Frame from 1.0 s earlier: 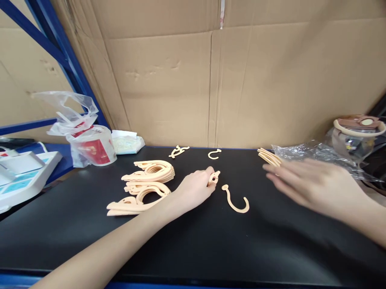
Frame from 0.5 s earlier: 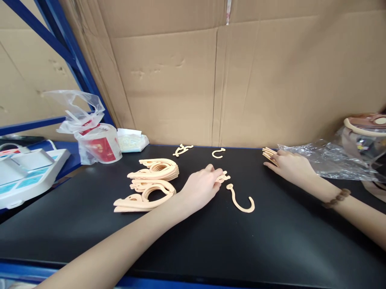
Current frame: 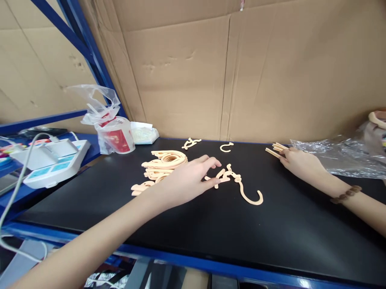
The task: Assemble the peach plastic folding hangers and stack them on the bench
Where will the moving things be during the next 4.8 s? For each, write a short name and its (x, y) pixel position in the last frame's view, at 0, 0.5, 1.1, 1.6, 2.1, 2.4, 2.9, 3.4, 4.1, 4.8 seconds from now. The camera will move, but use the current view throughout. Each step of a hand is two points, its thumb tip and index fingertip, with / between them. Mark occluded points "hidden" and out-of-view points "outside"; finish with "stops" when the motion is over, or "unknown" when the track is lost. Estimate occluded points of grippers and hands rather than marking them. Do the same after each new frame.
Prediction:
peach plastic hanger hook: (249, 200) (249, 200) (249, 200) (249, 200) (249, 200) (249, 200) (254, 205) (250, 185) (247, 154) (275, 147)
long peach hanger arm: (276, 154) (276, 153) (276, 156) (261, 161) (259, 170) (258, 170) (254, 168) stops
long peach hanger arm: (277, 157) (276, 156) (273, 157) (258, 163) (260, 173) (260, 172) (265, 174) stops
notched peach hanger end piece: (220, 175) (220, 175) (220, 175) (222, 175) (224, 176) (228, 178) (236, 182) hidden hidden hidden
left hand: (221, 178)/(222, 171) (187, 180)/(191, 169) (205, 184)/(206, 177) (235, 172)/(234, 174) (225, 164)/(229, 167) (227, 169)/(229, 172) (240, 179)/(233, 173) (232, 180)/(252, 182) (249, 175)/(245, 173) (226, 172)/(224, 176)
right hand: (283, 156)/(285, 160) (283, 155)/(285, 156) (279, 157)/(286, 162) (260, 163)/(268, 166) (255, 171)/(252, 163) (256, 172)/(251, 162) (253, 205)/(262, 198) (261, 186)/(262, 192) (267, 164)/(270, 179) (266, 158)/(269, 159)

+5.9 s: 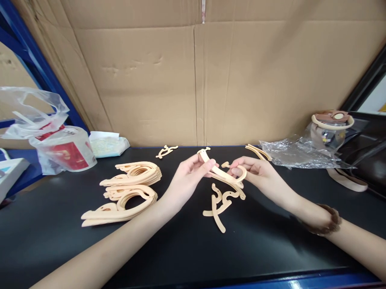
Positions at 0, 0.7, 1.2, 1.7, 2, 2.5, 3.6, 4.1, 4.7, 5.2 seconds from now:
peach plastic hanger hook: (243, 174) (240, 157) (233, 165) (236, 163) (236, 163) (231, 173) (237, 163) (226, 153) (211, 150) (210, 152)
long peach hanger arm: (218, 171) (203, 187) (202, 191) (199, 185) (201, 186) (202, 189) (189, 179) (181, 178) (198, 183) (195, 189)
long peach hanger arm: (232, 185) (232, 185) (232, 185) (232, 185) (232, 185) (232, 185) (232, 185) (230, 182) (231, 169) (231, 174)
left hand: (215, 160)/(216, 168) (227, 192)/(216, 194) (241, 208)/(216, 205) (244, 202)/(212, 203) (242, 201)/(208, 205) (242, 204)/(214, 208) (223, 182)/(212, 181) (217, 176)/(207, 175) (212, 164)/(218, 161) (211, 165)/(219, 163)
right hand: (233, 170)/(230, 171) (237, 164)/(231, 163) (231, 176)/(230, 177) (231, 174)/(236, 179) (233, 173)/(236, 177) (227, 182)/(230, 187) (231, 172)/(236, 177) (228, 181)/(226, 177) (236, 169)/(235, 175) (231, 177)/(241, 185)

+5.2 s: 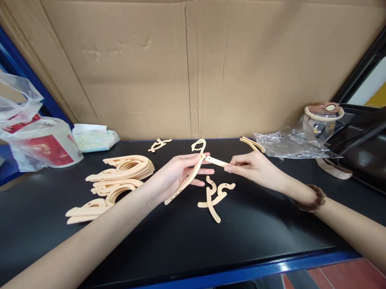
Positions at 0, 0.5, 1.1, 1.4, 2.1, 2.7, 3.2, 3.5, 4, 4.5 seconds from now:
peach plastic hanger hook: (203, 144) (200, 143) (203, 149) (203, 147) (202, 146) (210, 147) (216, 148) (219, 149) (218, 149) (213, 147)
long peach hanger arm: (187, 181) (187, 182) (188, 187) (190, 188) (187, 188) (190, 188) (192, 188) (193, 188) (198, 183) (204, 178)
long peach hanger arm: (224, 165) (233, 149) (244, 147) (238, 148) (232, 156) (227, 168) (227, 172) stops
left hand: (204, 157)/(212, 155) (202, 155)/(210, 153) (206, 160)/(213, 160) (207, 161)/(214, 160) (206, 160)/(212, 160) (214, 165)/(220, 169) (216, 168)/(222, 168) (217, 170)/(225, 168) (217, 171)/(221, 169) (215, 170)/(221, 170)
right hand: (225, 168)/(235, 176) (233, 150)/(227, 152) (236, 149)/(239, 154) (237, 147)/(233, 135) (229, 160)/(238, 170) (223, 173)/(219, 174) (224, 176)/(217, 175) (224, 178)/(221, 179) (224, 175)/(224, 178) (223, 169)/(228, 179)

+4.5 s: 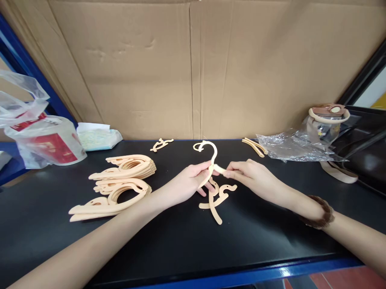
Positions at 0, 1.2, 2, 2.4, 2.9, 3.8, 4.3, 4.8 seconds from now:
peach plastic hanger hook: (215, 149) (273, 129) (264, 134) (264, 135) (259, 139) (257, 137) (250, 147) (248, 153)
long peach hanger arm: (205, 179) (236, 160) (232, 166) (233, 166) (231, 169) (230, 170) (230, 173) (231, 176)
long peach hanger arm: (228, 173) (297, 172) (283, 175) (287, 173) (282, 176) (280, 175) (285, 177) (285, 181)
notched peach hanger end piece: (212, 203) (213, 201) (205, 176) (200, 168) (186, 164) (199, 171) hidden hidden
left hand: (217, 172)/(222, 171) (219, 186)/(206, 181) (203, 176)/(203, 179) (202, 173)/(202, 173) (194, 164)/(200, 166) (216, 176)/(205, 177) (215, 178)/(203, 179) (217, 181)/(213, 168)
right hand: (224, 171)/(229, 181) (231, 164)/(223, 153) (226, 170)/(219, 161) (226, 171)/(220, 164) (224, 173)/(218, 167) (224, 175)/(217, 171) (224, 177)/(218, 177) (226, 181)/(217, 180)

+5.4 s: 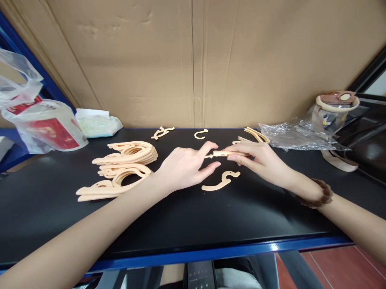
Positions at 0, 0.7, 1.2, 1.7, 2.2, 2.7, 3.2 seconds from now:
peach plastic hanger hook: (254, 136) (259, 133) (247, 144) (245, 138) (244, 134) (245, 125) (238, 131)
long peach hanger arm: (232, 154) (233, 159) (233, 162) (236, 160) (222, 150) (224, 154) (220, 153)
long peach hanger arm: hidden hidden (288, 173) (283, 163) (283, 157) (283, 153) (282, 149)
notched peach hanger end piece: (208, 157) (206, 157) hidden hidden hidden hidden (184, 143)
left hand: (217, 164)/(214, 149) (220, 163)/(215, 151) (219, 166)/(219, 153) (217, 165)/(220, 151) (199, 146)/(203, 148) (200, 150)/(203, 156) (194, 149)/(197, 149)
right hand: (230, 158)/(222, 155) (228, 165)/(222, 161) (226, 167)/(220, 165) (226, 165)/(219, 165) (233, 158)/(234, 153) (238, 151)/(234, 147) (236, 152)/(233, 153)

